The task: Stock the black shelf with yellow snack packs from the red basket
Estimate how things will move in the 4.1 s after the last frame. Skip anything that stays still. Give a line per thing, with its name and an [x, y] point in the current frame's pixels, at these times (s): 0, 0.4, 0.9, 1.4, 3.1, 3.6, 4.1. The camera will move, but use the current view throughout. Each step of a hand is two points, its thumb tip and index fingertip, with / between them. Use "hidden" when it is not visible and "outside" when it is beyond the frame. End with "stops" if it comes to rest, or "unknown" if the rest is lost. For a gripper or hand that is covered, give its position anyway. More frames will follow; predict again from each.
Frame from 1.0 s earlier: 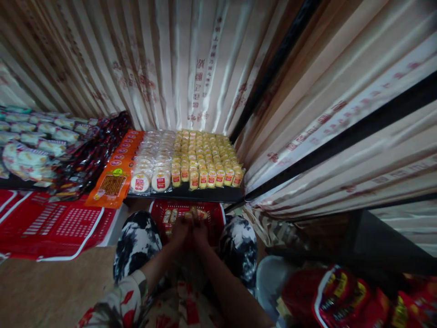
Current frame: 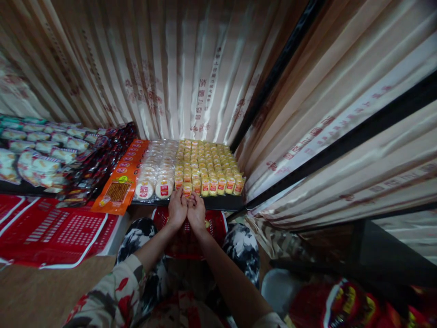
left hand: [183, 197]/[183, 186] [182, 195]/[184, 187] [183, 200]/[187, 193] [187, 196]/[189, 193] [197, 218]/[197, 221] [194, 219]/[193, 216] [183, 223]/[182, 224]

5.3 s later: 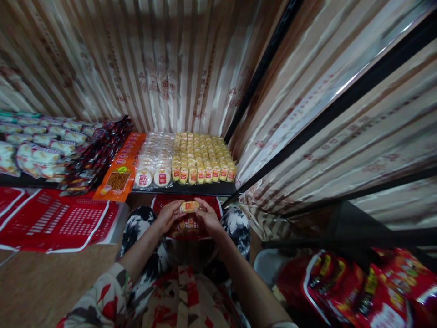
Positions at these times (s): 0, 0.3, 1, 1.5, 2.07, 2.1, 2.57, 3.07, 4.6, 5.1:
yellow snack pack with red label: [189, 207] [190, 205] [179, 183] [176, 176] stops
left hand: [182, 203]/[185, 202] [190, 213]/[189, 205] [177, 190]/[174, 183] [175, 184]/[173, 181] [175, 182]/[173, 178] [175, 182]/[173, 178] [176, 181]/[173, 178] [176, 181]/[173, 178] [196, 208]/[199, 211] unknown
right hand: [195, 210]/[195, 200] [192, 205]/[192, 191] [182, 189]/[183, 184] [181, 185]/[180, 182] [183, 185]/[182, 176] stops

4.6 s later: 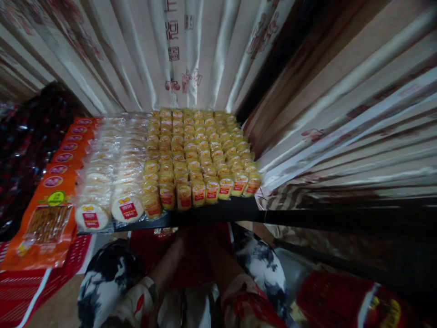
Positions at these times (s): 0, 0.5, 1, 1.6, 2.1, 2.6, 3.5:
yellow snack pack with red label: hidden hidden [191, 227] [209, 225] [234, 201] [235, 184] [233, 183]

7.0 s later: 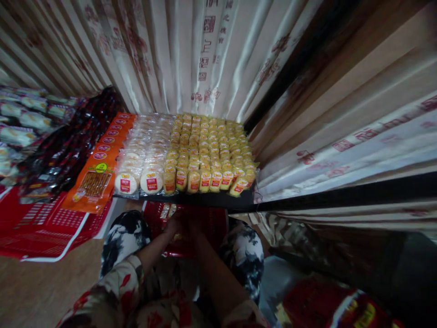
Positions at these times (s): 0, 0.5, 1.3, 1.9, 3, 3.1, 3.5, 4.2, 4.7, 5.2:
yellow snack pack with red label: hidden [179, 229] [175, 244] [176, 195] [177, 181] [178, 181] [178, 182] [180, 175] hidden hidden

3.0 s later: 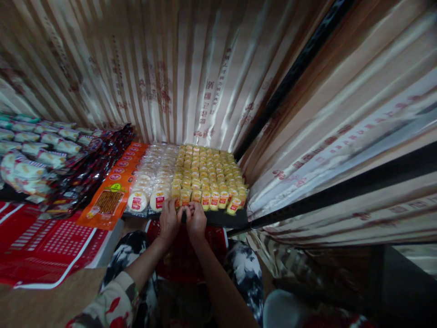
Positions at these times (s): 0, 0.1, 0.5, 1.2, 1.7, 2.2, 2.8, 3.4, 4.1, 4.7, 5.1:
left hand: [180, 207]/[177, 199] [180, 208]/[178, 200] [181, 210]/[179, 200] [187, 208]/[188, 195] [200, 214]/[208, 205] [201, 214]/[209, 201] [200, 213]/[208, 201] [199, 213]/[208, 202] [199, 211]/[207, 199] [202, 215]/[211, 204] [216, 216]/[224, 203]
right hand: [188, 207]/[188, 206] [189, 207]/[189, 206] [190, 210]/[187, 211] [204, 207]/[206, 197] [198, 172]/[195, 163] [188, 166]/[186, 162] [185, 161]/[186, 154] [209, 213]/[209, 200] [208, 211]/[209, 197] [236, 221]/[240, 207] [240, 209]/[248, 201]

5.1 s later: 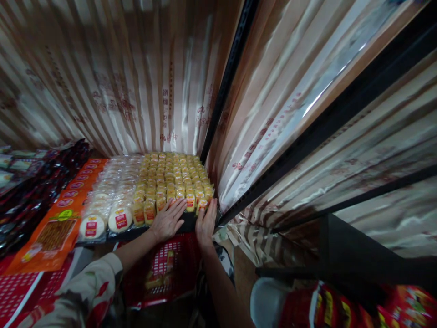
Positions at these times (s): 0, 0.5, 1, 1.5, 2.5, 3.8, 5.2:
left hand: [183, 221]/[189, 206] [183, 222]/[188, 206] [193, 221]/[203, 210] [198, 216]/[207, 204] [205, 212]/[212, 200] [204, 209]/[207, 199] [203, 208]/[207, 198]
right hand: [204, 210]/[213, 199] [205, 208]/[212, 199] [207, 209]/[211, 199] [209, 207]/[212, 198] [215, 205]/[213, 197] unknown

